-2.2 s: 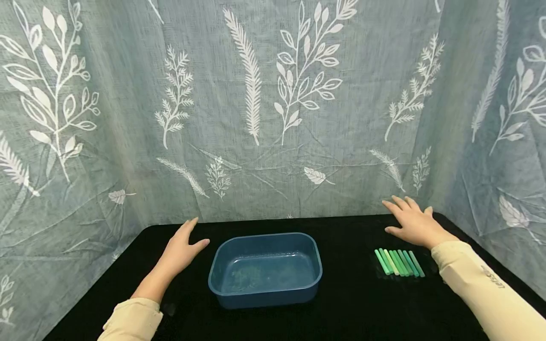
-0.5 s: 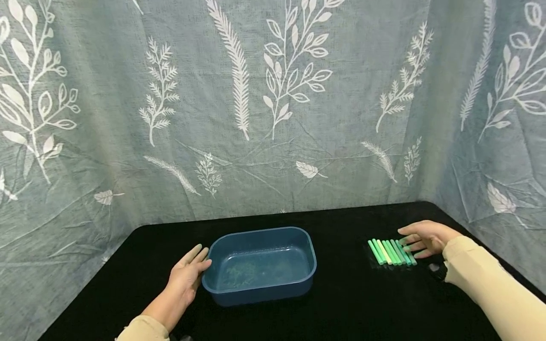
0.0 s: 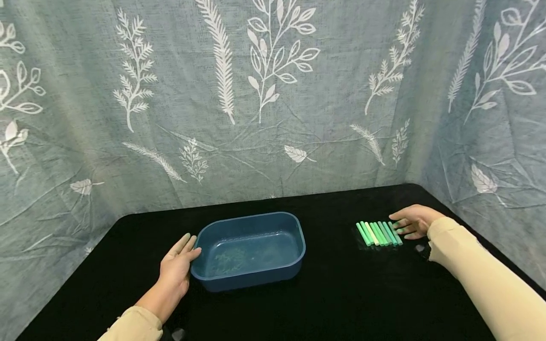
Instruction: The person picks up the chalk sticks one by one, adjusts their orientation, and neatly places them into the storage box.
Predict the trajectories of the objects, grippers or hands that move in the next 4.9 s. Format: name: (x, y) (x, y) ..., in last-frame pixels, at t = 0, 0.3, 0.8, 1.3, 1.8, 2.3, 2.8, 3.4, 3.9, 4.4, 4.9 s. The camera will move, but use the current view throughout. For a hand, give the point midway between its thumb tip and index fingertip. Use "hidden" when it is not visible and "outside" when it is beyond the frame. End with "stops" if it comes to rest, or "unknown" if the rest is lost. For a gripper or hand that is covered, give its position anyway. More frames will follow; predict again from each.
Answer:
pale green chalk stick: (395, 233) (395, 233) (395, 233) (395, 232) (395, 223) (373, 217) (357, 212) (328, 211) (306, 208) (290, 209) (266, 215)
right hand: (377, 215) (380, 220) (378, 225) (379, 225) (375, 217) (352, 211) (339, 206) (312, 206) (293, 203) (276, 205) (254, 209)

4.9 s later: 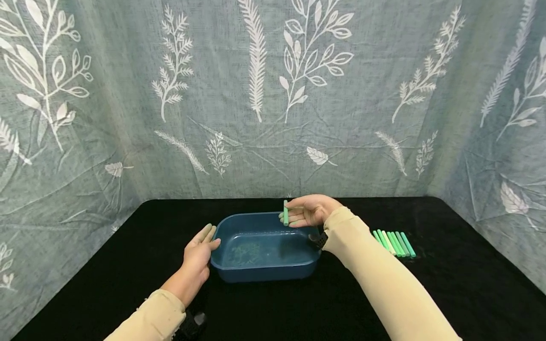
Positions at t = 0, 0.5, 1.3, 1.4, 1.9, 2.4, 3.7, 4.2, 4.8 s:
pale green chalk stick: (286, 213) (266, 219) (241, 244) (239, 245) (234, 253) stops
right hand: (275, 207) (254, 214) (231, 235) (230, 236) (230, 236) (247, 219) (313, 213) (330, 216) (357, 223)

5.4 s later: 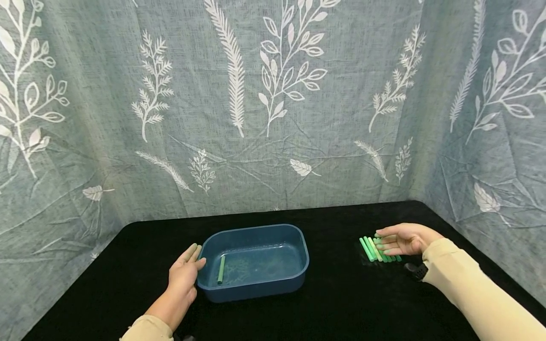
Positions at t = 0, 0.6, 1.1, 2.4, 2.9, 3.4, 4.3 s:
teal green chalk stick: (398, 258) (398, 258) (398, 258) (398, 258) (395, 251) (395, 247) (390, 236)
right hand: (363, 233) (371, 235) (378, 236) (379, 242) (380, 242) (379, 239) (373, 231)

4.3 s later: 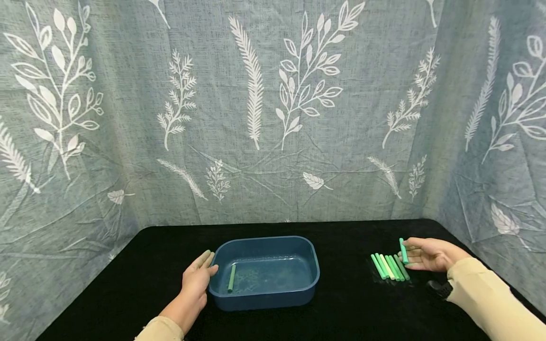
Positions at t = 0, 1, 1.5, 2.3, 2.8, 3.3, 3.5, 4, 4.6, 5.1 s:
teal green chalk stick: (404, 251) (392, 253) (383, 252) (362, 246) (341, 240) (319, 235) (311, 234) (288, 238) (257, 264) (243, 276)
right hand: (385, 246) (373, 247) (366, 244) (346, 238) (325, 234) (306, 229) (297, 228) (274, 232) (244, 256) (233, 266)

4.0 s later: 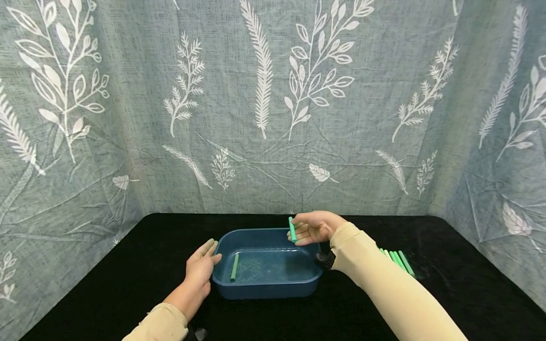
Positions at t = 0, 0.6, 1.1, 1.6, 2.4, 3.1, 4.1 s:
teal green chalk stick: (293, 230) (261, 255) (247, 266) (245, 265) (239, 269) stops
right hand: (279, 224) (248, 247) (237, 255) (235, 255) (245, 238) (282, 229) (316, 238)

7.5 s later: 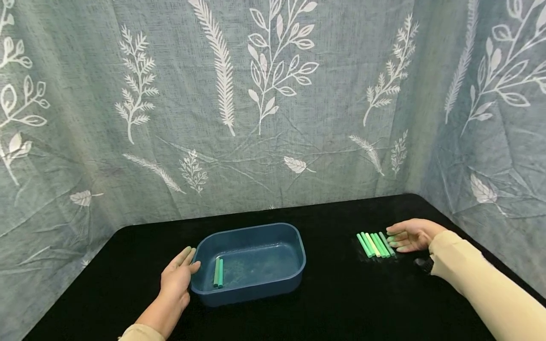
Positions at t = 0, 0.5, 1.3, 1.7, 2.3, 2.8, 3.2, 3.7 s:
green chalk stick: (387, 244) (387, 244) (387, 244) (385, 242) (373, 236) (351, 226) (335, 223) (313, 221)
right hand: (374, 230) (372, 234) (370, 237) (370, 235) (361, 227) (336, 219) (322, 215) (302, 212)

